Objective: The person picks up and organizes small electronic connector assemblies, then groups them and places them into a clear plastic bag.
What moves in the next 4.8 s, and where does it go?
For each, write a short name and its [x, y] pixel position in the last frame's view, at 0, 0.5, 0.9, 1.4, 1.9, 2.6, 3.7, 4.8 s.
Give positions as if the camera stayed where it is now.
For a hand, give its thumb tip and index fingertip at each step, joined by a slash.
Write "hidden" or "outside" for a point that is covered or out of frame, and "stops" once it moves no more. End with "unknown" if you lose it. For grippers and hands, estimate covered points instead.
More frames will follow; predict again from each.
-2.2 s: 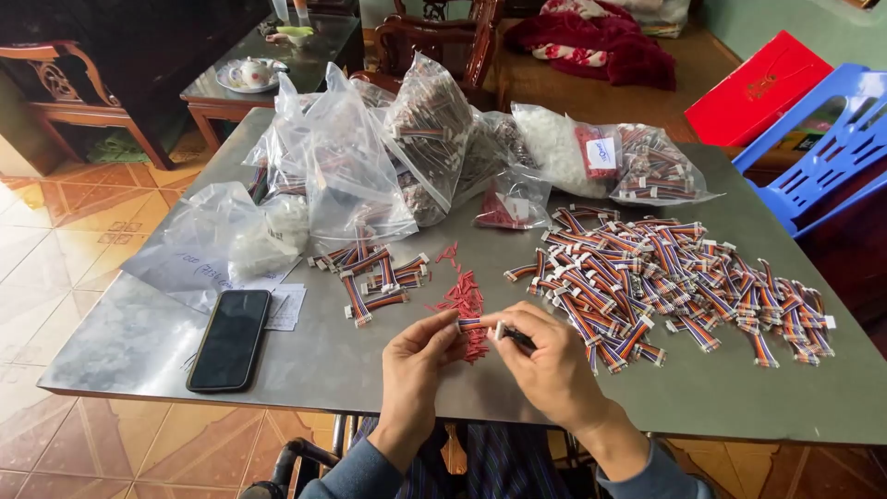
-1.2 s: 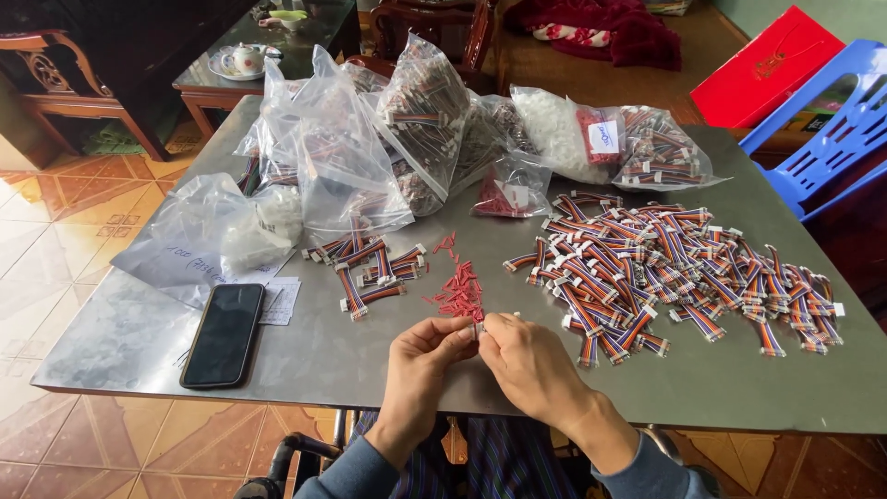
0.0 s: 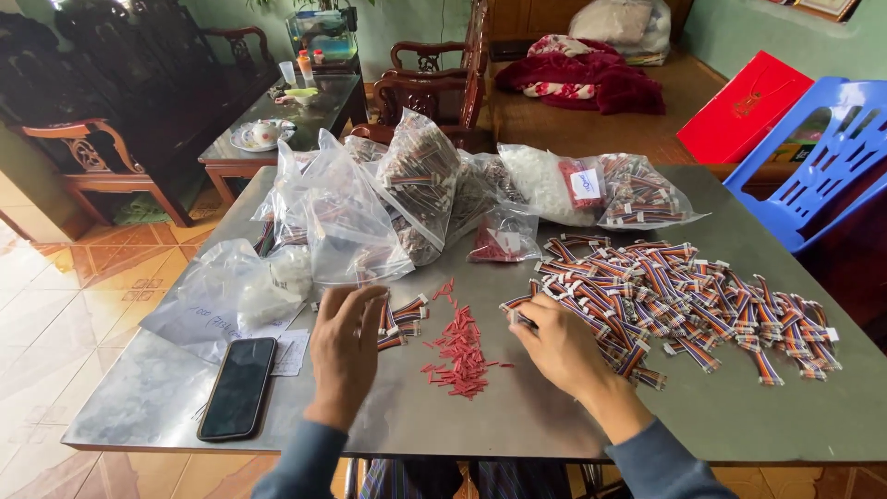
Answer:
small black tool with white tip: [521, 319] [456, 271] [476, 284] [477, 366] [460, 371] [470, 358] [456, 292] [488, 387]
striped ribbon cable with white connectors: hidden [408, 324] [416, 319] [454, 358] [445, 364] [462, 361] hidden hidden
striped ribbon cable with white connectors: [352, 344] [352, 344] [352, 344] [352, 344] [352, 344] [352, 344] [348, 312] [466, 369]
left hand: [381, 299]/[384, 288] [398, 355]/[404, 345] [393, 343]/[394, 331] [439, 363]/[444, 349] [439, 361]/[446, 352] [449, 366]/[452, 358] [335, 311]/[342, 288] [456, 371]/[464, 362]
right hand: [513, 332]/[515, 326] [448, 283]/[451, 267] [472, 288]/[459, 290] [472, 369]/[460, 349] [439, 390]/[436, 349] [460, 372]/[475, 371] [454, 304]/[452, 295] [482, 384]/[457, 361]

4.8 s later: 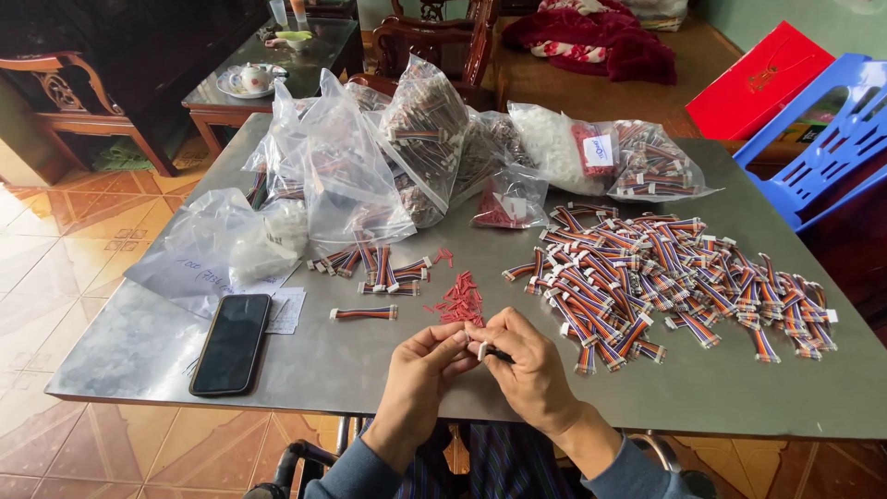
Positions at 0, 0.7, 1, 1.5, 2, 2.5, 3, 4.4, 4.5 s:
small black tool with white tip: [495, 352] [480, 334] [498, 302] [465, 253] [477, 237] [483, 320] [474, 326] [559, 295] [542, 310]
striped ribbon cable with white connectors: [364, 313] [364, 313] [364, 313] [356, 320] [387, 268] [447, 305] [449, 310] hidden hidden
striped ribbon cable with white connectors: hidden hidden hidden hidden hidden [380, 265] [380, 265] [371, 282] [369, 278]
left hand: [463, 336]/[470, 327] [474, 340]/[476, 332] [437, 320]/[439, 305] [342, 326]/[342, 323] [371, 284]/[374, 274] [439, 312]/[445, 299] [445, 318]/[451, 309] [364, 314]/[363, 295] [361, 308]/[360, 299]
right hand: [488, 349]/[465, 326] [486, 340]/[498, 358] [505, 316]/[514, 319] [461, 265]/[456, 263] [477, 244]/[475, 239] [481, 319]/[464, 294] [449, 344]/[449, 300] [550, 306]/[549, 292] [533, 320]/[534, 314]

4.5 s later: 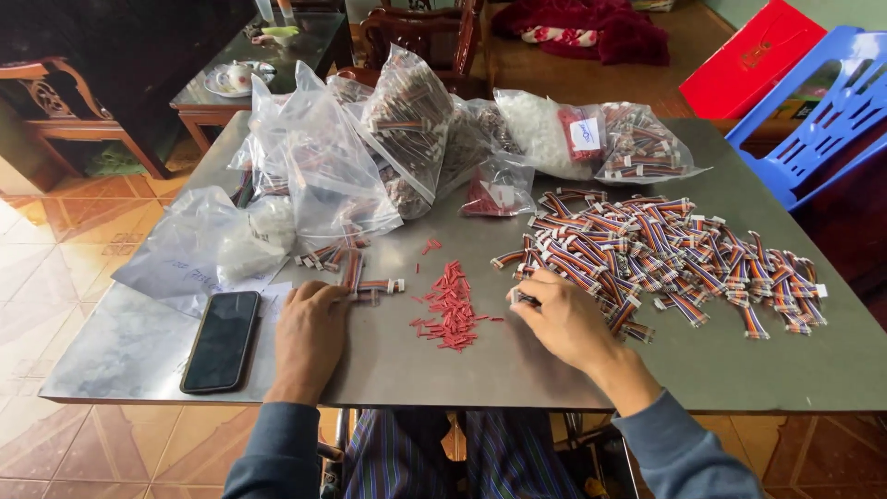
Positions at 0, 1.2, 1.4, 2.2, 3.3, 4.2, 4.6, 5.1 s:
small black tool with white tip: [525, 298] [526, 294] [499, 320] [477, 319] [553, 259] [485, 326] [475, 325] [466, 318]
striped ribbon cable with white connectors: [353, 273] [422, 278] [458, 300] [453, 317] hidden hidden hidden hidden
striped ribbon cable with white connectors: hidden [352, 273] [352, 273] [352, 273] [352, 273] [454, 294] [451, 315] [454, 318]
striped ribbon cable with white connectors: hidden [325, 303] [325, 303] [325, 303] [349, 298] [342, 297] stops
left hand: [347, 303]/[346, 294] [396, 295]/[387, 283] [429, 312]/[432, 297] [444, 318]/[446, 309] [362, 304]/[355, 292] [427, 308]/[429, 298] [441, 315]/[447, 307] [443, 314]/[449, 307]
right hand: [517, 308]/[518, 302] [499, 299]/[489, 298] [468, 321]/[462, 309] [471, 328]/[471, 332] [549, 271]/[546, 247] [468, 325]/[447, 310] [451, 324]/[453, 312] [472, 320]/[491, 340]

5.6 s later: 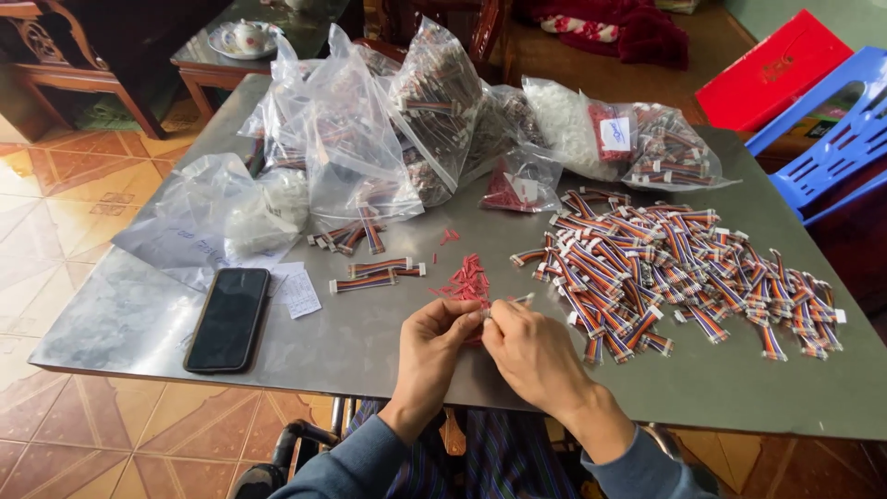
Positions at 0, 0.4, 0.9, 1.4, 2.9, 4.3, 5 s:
small black tool with white tip: [488, 315] [589, 265] [519, 294] [517, 310] [506, 302] [505, 295] [509, 302]
striped ribbon cable with white connectors: [362, 283] [364, 281] [386, 256] [478, 283] [487, 301] hidden hidden
striped ribbon cable with white connectors: [380, 266] [380, 266] [380, 266] [380, 266] [380, 266] [427, 261] [477, 298]
left hand: [478, 313]/[481, 309] [348, 302]/[349, 278] [355, 264]/[363, 255] [443, 296]/[446, 282] [463, 304]/[466, 296] [389, 269]/[388, 253] [461, 301]/[463, 291]
right hand: [494, 322]/[505, 338] [580, 284]/[587, 262] [520, 302]/[521, 297] [490, 310]/[479, 297] [490, 319]/[499, 291] [505, 305]/[504, 302] [495, 304]/[485, 281]

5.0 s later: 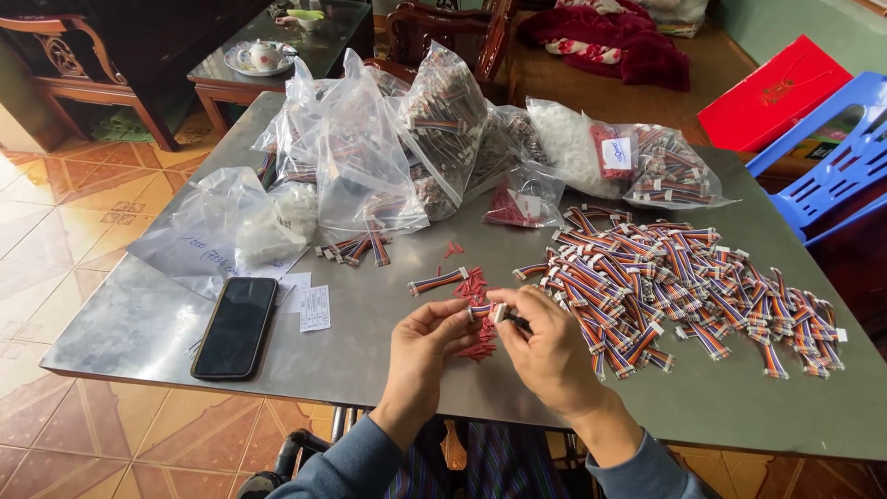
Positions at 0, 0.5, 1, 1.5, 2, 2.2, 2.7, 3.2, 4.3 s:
small black tool with white tip: [511, 316] [501, 324] [537, 309] [567, 296] [526, 299] [515, 298] [538, 304] [498, 328] hidden
striped ribbon cable with white connectors: [481, 310] [479, 318] [503, 312] hidden hidden hidden hidden hidden hidden
striped ribbon cable with white connectors: [438, 281] [438, 281] [438, 281] [462, 274] [430, 278] [415, 280] [458, 278] [473, 316] [495, 320]
left hand: [465, 314]/[467, 304] [471, 315]/[477, 309] [487, 326]/[487, 322] [472, 293]/[472, 281] [451, 261]/[459, 250] [408, 283]/[412, 276] [431, 304]/[431, 293] [456, 316]/[460, 306] [478, 328]/[483, 321]
right hand: [498, 317]/[489, 295] [477, 337]/[468, 302] [500, 330]/[511, 349] [570, 304]/[569, 302] [521, 307]/[520, 299] [513, 306]/[522, 305] [527, 307]/[510, 306] [489, 326]/[479, 304] [491, 332]/[500, 351]

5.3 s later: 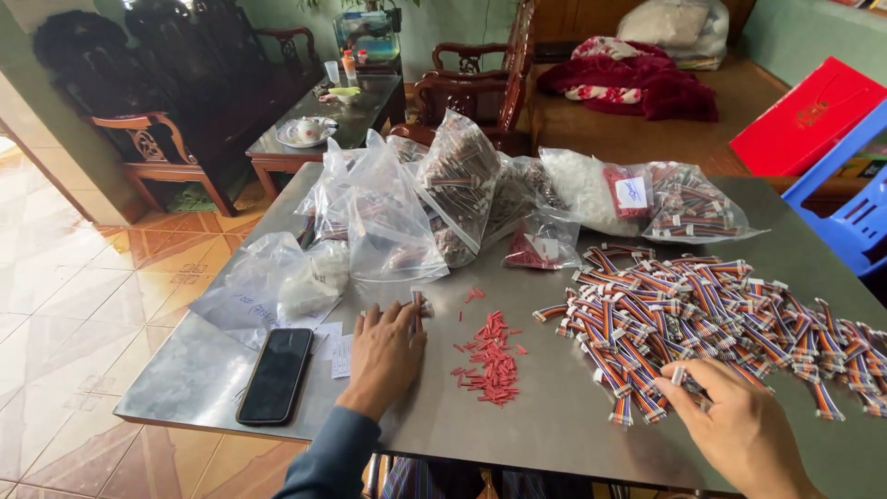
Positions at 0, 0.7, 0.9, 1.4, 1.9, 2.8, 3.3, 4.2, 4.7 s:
small black tool with white tip: [687, 381] [547, 347] [526, 338] [531, 352] [543, 365] [507, 373] [503, 378] [525, 324] [539, 358]
striped ribbon cable with white connectors: hidden hidden hidden [461, 317] [491, 335] [500, 370] [518, 367] hidden hidden
small bunch of striped ribbon cables: [406, 312] [430, 306] [412, 315] [412, 315] [412, 315] [412, 315] [412, 315] [401, 309] [420, 323]
left hand: [422, 332]/[418, 304] [435, 314]/[435, 279] [453, 354]/[451, 345] [458, 359]/[464, 353] [460, 361]/[465, 343] [483, 372]/[486, 366] [493, 378]/[495, 374] [441, 332]/[449, 331] [416, 319]/[426, 310]
right hand: [664, 388]/[671, 378] [541, 356]/[538, 348] [519, 346]/[537, 352] [527, 354]/[525, 360] [515, 370]/[507, 358] [509, 377]/[526, 399] [511, 384]/[522, 399] [520, 336]/[518, 326] [540, 366]/[530, 361]

